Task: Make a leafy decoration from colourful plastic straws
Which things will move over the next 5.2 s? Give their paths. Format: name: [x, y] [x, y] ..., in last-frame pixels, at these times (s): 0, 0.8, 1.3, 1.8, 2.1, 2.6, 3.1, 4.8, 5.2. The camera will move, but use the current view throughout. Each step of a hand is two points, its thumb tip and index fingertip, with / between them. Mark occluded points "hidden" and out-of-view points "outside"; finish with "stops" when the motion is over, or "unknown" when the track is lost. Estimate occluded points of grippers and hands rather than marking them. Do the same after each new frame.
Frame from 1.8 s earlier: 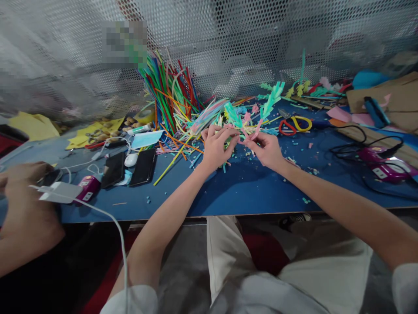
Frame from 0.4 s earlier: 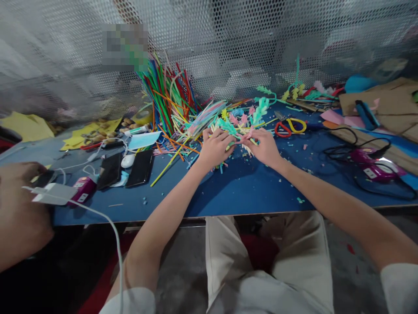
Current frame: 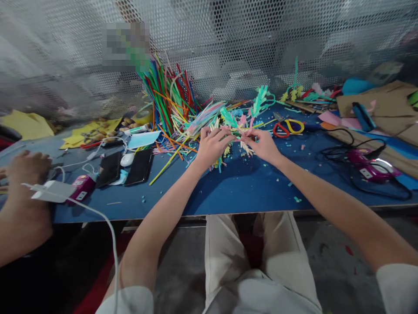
pink branch with three green leaves: [246, 124] [237, 133] [241, 127] [239, 128] [238, 130] [232, 141] [240, 143] [236, 136] [235, 139]
left hand: [230, 142]/[236, 139] [234, 147]/[235, 145] [236, 145]/[234, 145] [237, 149]/[236, 147] [238, 147]/[235, 147] [233, 153]/[231, 152] [234, 155]/[231, 154] unknown
right hand: [239, 138]/[243, 143] [239, 141]/[241, 144] [235, 143]/[244, 149] [240, 143]/[241, 147] [239, 144]/[242, 148] [236, 149]/[243, 152] [235, 155]/[237, 155] [248, 134]/[243, 132] [244, 137]/[239, 137]

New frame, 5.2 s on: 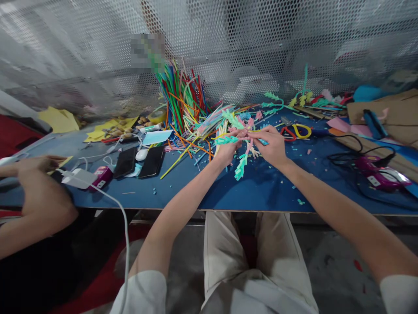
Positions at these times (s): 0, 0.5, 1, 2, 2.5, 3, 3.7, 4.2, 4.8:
pink branch with three green leaves: [242, 140] [258, 123] [244, 125] [246, 124] [246, 124] [246, 125] [246, 126] [245, 127] [249, 124]
left hand: [249, 132]/[245, 135] [249, 132]/[248, 131] [249, 136]/[240, 141] [243, 130]/[244, 135] [242, 130]/[240, 140] [242, 132]/[240, 140] [240, 129]/[240, 138] [239, 127]/[237, 133] [238, 129]/[237, 128]
right hand: [251, 138]/[246, 138] [255, 129]/[253, 134] [250, 133]/[248, 143] [251, 132]/[250, 134] [253, 128]/[250, 132] [250, 133]/[252, 142] [251, 134]/[249, 133] [299, 101]/[274, 109] [282, 121]/[294, 94]

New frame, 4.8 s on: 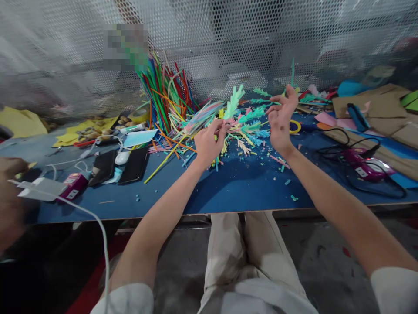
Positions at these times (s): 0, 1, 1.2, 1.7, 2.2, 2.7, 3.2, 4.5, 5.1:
pink branch with three green leaves: [238, 120] [235, 128] [236, 127] [235, 125] [236, 126] [236, 123] [237, 124] [229, 117] [232, 118]
left hand: [227, 126]/[226, 125] [232, 132]/[232, 130] [233, 133]/[234, 131] [232, 131]/[232, 129] [232, 133]/[234, 128] [229, 132]/[235, 125] [231, 132]/[236, 128] [221, 115]/[219, 118] [226, 120]/[227, 124]
right hand: [272, 115]/[283, 86] [239, 130]/[236, 126] [241, 129]/[237, 127] [241, 128]/[233, 124] [240, 131]/[237, 129] [238, 127]/[236, 128] [236, 131]/[235, 126] [234, 128]/[231, 130] [243, 122]/[238, 130]

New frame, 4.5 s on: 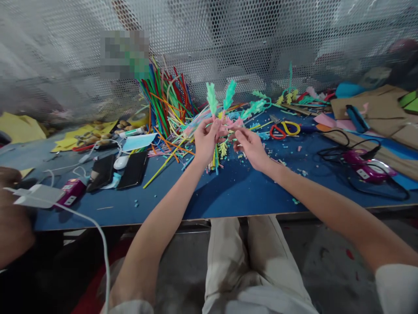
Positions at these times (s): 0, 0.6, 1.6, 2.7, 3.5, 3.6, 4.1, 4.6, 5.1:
pink branch with three green leaves: [229, 120] [232, 121] [232, 125] [239, 127] [234, 123] [230, 123] [223, 124] [216, 123] [215, 133]
left hand: [221, 118]/[218, 122] [225, 123]/[226, 127] [224, 125]/[223, 133] [240, 135]/[241, 138] [234, 133]/[235, 139] [232, 131]/[233, 135] [231, 131]/[230, 133] [224, 125]/[228, 133] [229, 129]/[235, 132]
right hand: [234, 131]/[230, 133] [243, 125]/[238, 133] [240, 130]/[235, 133] [247, 122]/[246, 125] [248, 127]/[249, 122] [242, 137]/[241, 129] [240, 152]/[237, 152] [246, 146]/[240, 137] [247, 142]/[245, 131]

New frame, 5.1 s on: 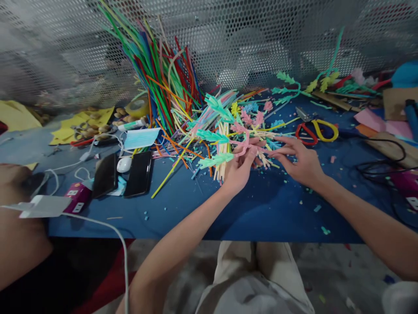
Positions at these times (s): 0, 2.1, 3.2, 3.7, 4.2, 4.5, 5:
pink branch with three green leaves: [234, 141] hidden [292, 139] stops
yellow branch with pink leaves: [255, 124] [255, 124] [261, 132] outside [324, 79] [295, 98] [290, 94]
left hand: [258, 146]/[261, 144] [240, 135]/[240, 137] [230, 141]/[223, 137] [224, 137]/[223, 137] [228, 141]/[223, 139] stops
right hand: [274, 155]/[271, 140] [403, 112]/[352, 122] [276, 149]/[283, 156] [348, 110]/[345, 115] unknown

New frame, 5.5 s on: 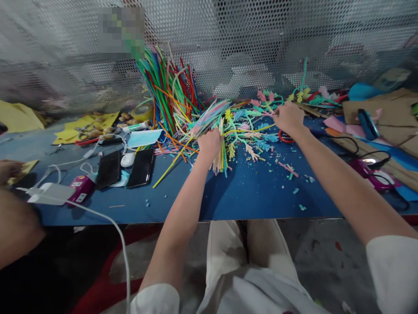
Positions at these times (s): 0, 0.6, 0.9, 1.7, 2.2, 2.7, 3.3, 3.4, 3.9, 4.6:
green branch with peach and yellow leaves: [240, 140] [240, 140] [240, 140] [240, 140] [242, 135] [256, 106] [274, 73] [270, 91] [257, 113] [257, 113]
long yellow straw: [251, 130] [238, 123] [226, 109] [198, 122] [192, 129] stops
left hand: [221, 138]/[217, 137] [213, 130]/[210, 130] [210, 123]/[210, 126] [209, 123]/[210, 128] [224, 131]/[222, 139] [228, 140]/[226, 142] [228, 141]/[227, 145] [229, 142]/[227, 145] [229, 141]/[226, 144] [229, 141]/[227, 141]

